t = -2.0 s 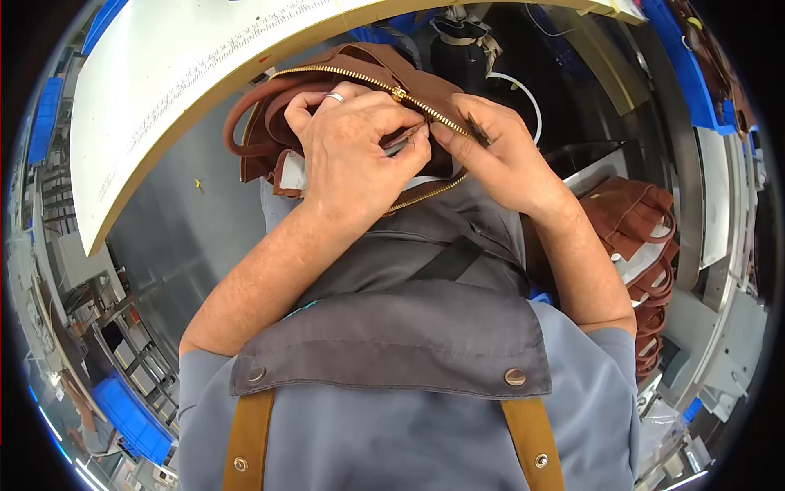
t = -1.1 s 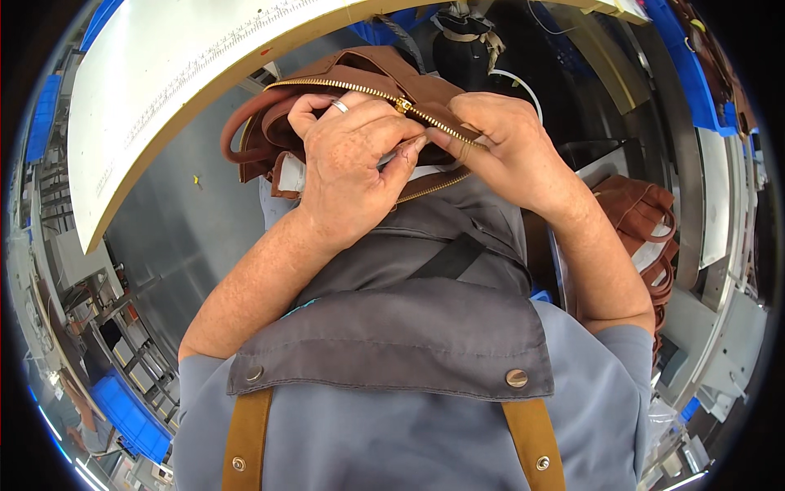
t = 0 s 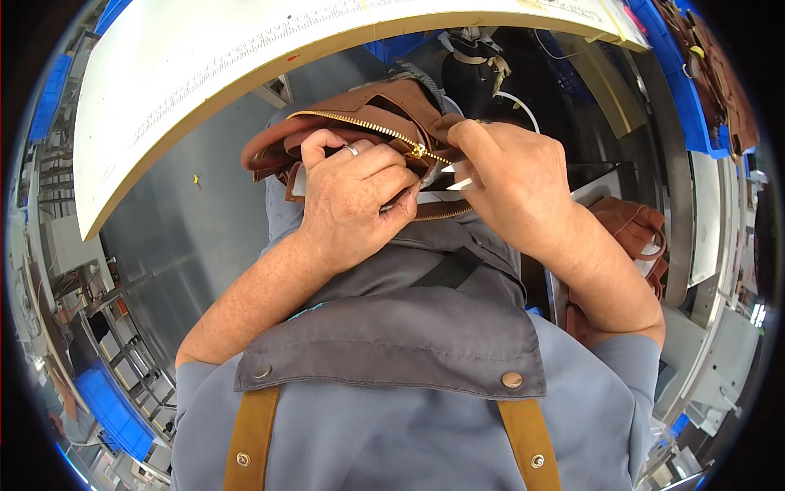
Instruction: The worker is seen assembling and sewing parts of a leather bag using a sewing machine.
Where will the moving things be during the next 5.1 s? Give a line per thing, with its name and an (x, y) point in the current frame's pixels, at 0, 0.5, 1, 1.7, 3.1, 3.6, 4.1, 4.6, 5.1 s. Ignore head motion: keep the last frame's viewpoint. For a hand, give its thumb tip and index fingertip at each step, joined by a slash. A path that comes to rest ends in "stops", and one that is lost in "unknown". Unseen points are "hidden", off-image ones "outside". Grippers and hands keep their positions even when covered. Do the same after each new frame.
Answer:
brown zippered bag with white lining: (368, 135) (350, 142) (377, 134) (411, 123) (416, 121) (392, 115) (377, 106) (385, 173) (389, 150)
metal thread snips: (461, 178) (443, 162) (488, 128) (556, 185) (519, 160) (515, 130) (488, 121) (417, 181) (439, 210)
left hand: (410, 189)/(406, 187) (415, 206)/(420, 200) (415, 177)/(399, 153) (496, 160)/(495, 154) (465, 155)/(461, 144) (465, 133)/(460, 124) (455, 137)/(457, 117) (380, 172)/(385, 162) (397, 176)/(397, 168)
right hand: (466, 165)/(460, 143) (455, 150)/(453, 138) (485, 135)/(493, 121) (497, 210)/(529, 130) (501, 160)/(509, 149) (490, 135)/(496, 114) (460, 123)/(466, 109) (415, 192)/(423, 184) (440, 212)/(448, 200)

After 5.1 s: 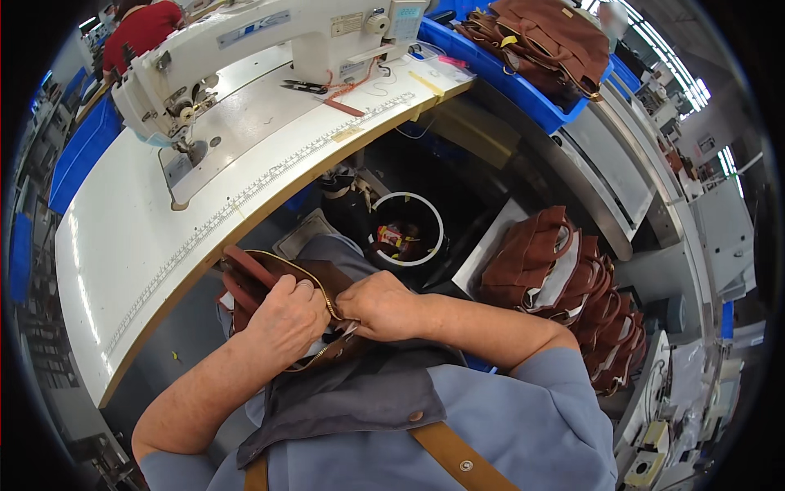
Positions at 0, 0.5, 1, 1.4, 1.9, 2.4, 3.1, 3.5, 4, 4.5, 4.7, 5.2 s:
brown zippered bag with white lining: (294, 301) (307, 294) (297, 291) (283, 310) (283, 307) (272, 308) (269, 310) (271, 310) (271, 310) (271, 308) (278, 307) (293, 309)
metal thread snips: (347, 327) (365, 358) (330, 326) hidden hidden hidden hidden hidden hidden hidden hidden (374, 255)
left hand: (307, 316)/(306, 311) (323, 344)/(324, 338) (310, 321)/(307, 316) (293, 370)/(292, 361) (300, 332)/(291, 332) (290, 317)/(276, 320) (284, 293)/(282, 303) (290, 304)/(288, 312) (284, 298)/(282, 316) (295, 317)/(290, 329) (293, 333)/(290, 340) (301, 364)/(292, 371)
right hand: (349, 328)/(350, 316) (368, 353)/(367, 343) (325, 329)/(338, 319) (338, 374)/(341, 361) (327, 326)/(338, 314) (305, 312)/(305, 301) (287, 302)/(297, 297) (297, 304)/(313, 306) (285, 309)/(307, 297) (298, 314)/(316, 304) (329, 303)/(340, 298) (359, 266)/(368, 267)

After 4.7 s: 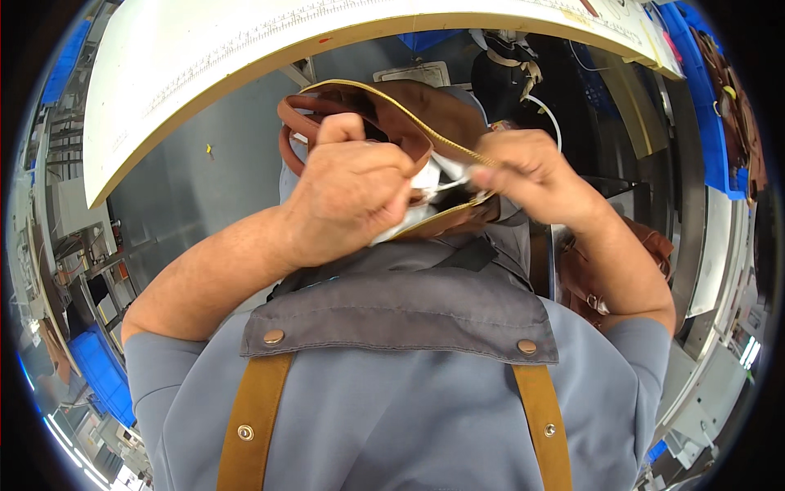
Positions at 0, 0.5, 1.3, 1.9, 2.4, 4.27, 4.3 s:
brown zippered bag with white lining: (399, 147) (408, 157) (433, 153) (452, 164) (515, 163) (510, 153) (511, 154)
metal thread snips: hidden (530, 155) (543, 116) hidden hidden hidden hidden
left hand: (400, 191)/(393, 199) (386, 235)/(371, 241) (426, 265)/(416, 265) (462, 142)/(432, 145) (466, 211)/(437, 202) (518, 224)/(496, 214) (522, 229)/(503, 217)
right hand: (473, 181)/(483, 180) (508, 154)/(513, 161) (508, 112)/(517, 115) (490, 181)/(521, 169) (534, 222)/(560, 217) (544, 195)/(551, 154) (538, 192)/(545, 148)

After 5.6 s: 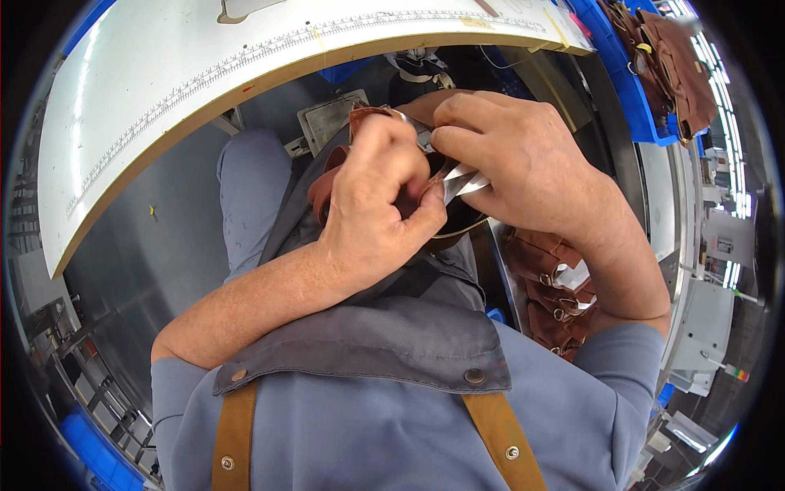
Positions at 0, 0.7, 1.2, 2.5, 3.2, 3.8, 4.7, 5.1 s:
brown zippered bag with white lining: (411, 166) (425, 171) (429, 195) (392, 180) (468, 166) (370, 141) (423, 178) (99, 106)
metal thread snips: (464, 182) (469, 169) (474, 192) (499, 247) hidden hidden hidden hidden
left hand: (424, 189)/(419, 177) (439, 164)/(438, 140) (419, 161)/(417, 156) (300, 130)/(302, 123) (183, 203)/(174, 189) (218, 180)/(209, 159) unknown
right hand: (468, 170)/(446, 143) (471, 189)/(464, 140) (468, 178)/(473, 169) (455, 230)/(464, 209) (650, 128)/(632, 103) (477, 176)/(477, 181) (667, 199)/(671, 180) (394, 268)/(394, 255)

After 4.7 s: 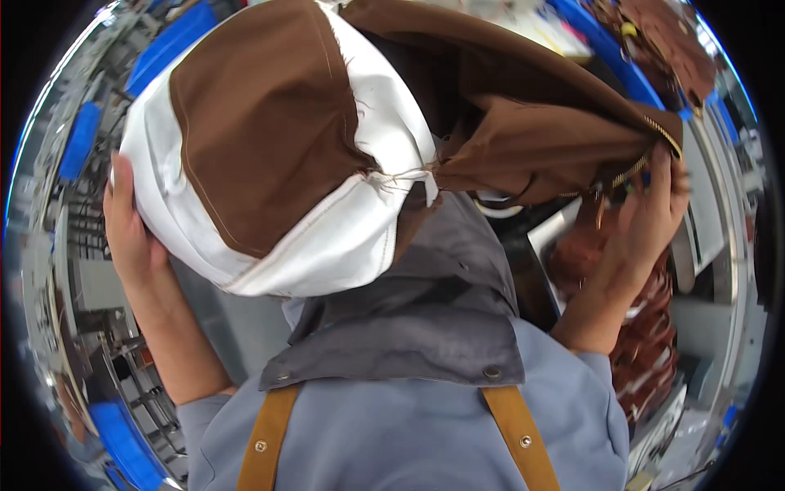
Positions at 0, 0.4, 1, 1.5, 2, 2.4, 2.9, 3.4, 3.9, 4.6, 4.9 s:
brown zippered bag with white lining: (380, 141) (199, 123) (217, 130) (226, 132) (213, 143) (209, 151) (216, 152) (200, 140) (206, 143) stops
metal thread snips: hidden hidden (321, 62) (307, 64) (292, 67) (280, 70) (236, 99) (196, 132) hidden hidden hidden
left hand: (116, 160)/(143, 136) (129, 30)/(121, 27) (210, 160)/(191, 183) (193, 163)/(186, 185) (157, 194)/(160, 211) (173, 204)/(177, 197) (205, 186)/(194, 164) (193, 161)/(191, 147) (199, 158)/(195, 148) (220, 148)/(215, 141) (213, 157)/(203, 148)
right hand: (659, 150)/(659, 131) (402, 237)/(404, 231) (305, 75)/(304, 63) (287, 79)/(273, 73) (307, 86)/(296, 83) (276, 86)/(266, 70) (213, 172)/(173, 150) (190, 171)/(174, 136) (185, 134)/(194, 122) stops

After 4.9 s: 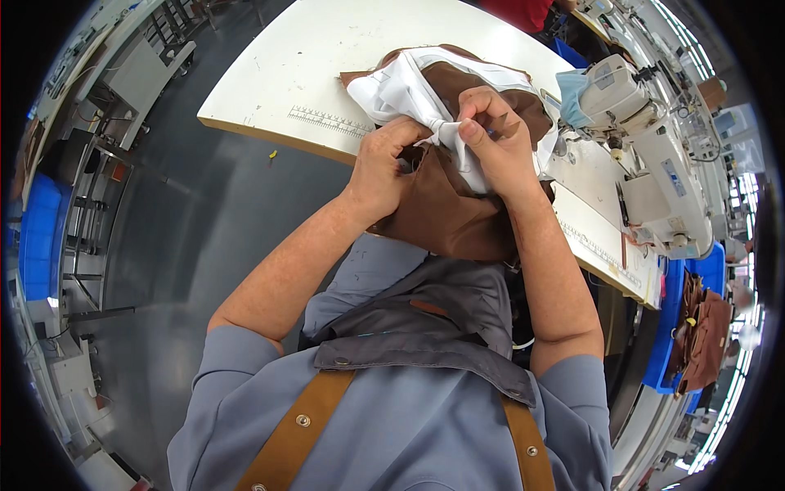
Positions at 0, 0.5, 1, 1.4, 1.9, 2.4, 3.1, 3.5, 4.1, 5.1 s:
brown zippered bag with white lining: (451, 152) (446, 145) (447, 147) (445, 146) (439, 152) (442, 154) (442, 157) (448, 158) (444, 147) (460, 171)
metal thread snips: hidden hidden hidden (453, 147) (459, 157) (467, 151) (536, 193) (520, 199) (526, 201) (531, 241)
left hand: (425, 156)/(428, 140) (388, 139)/(397, 120) (395, 132)/(393, 125) (385, 154)/(391, 141) (408, 145)/(415, 119) (411, 132)/(410, 124) (362, 151)/(383, 112) (389, 114)/(378, 108) (367, 48)/(336, 60) (464, 208)/(478, 203)
right hand: (453, 127)/(461, 124) (421, 140)/(442, 109) (441, 123)/(439, 108) (451, 127)/(439, 113) (448, 126)/(438, 109) (455, 126)/(444, 108) (504, 185)/(530, 178) (497, 191)/(513, 196) (505, 191)/(509, 191) (508, 230)/(510, 225)

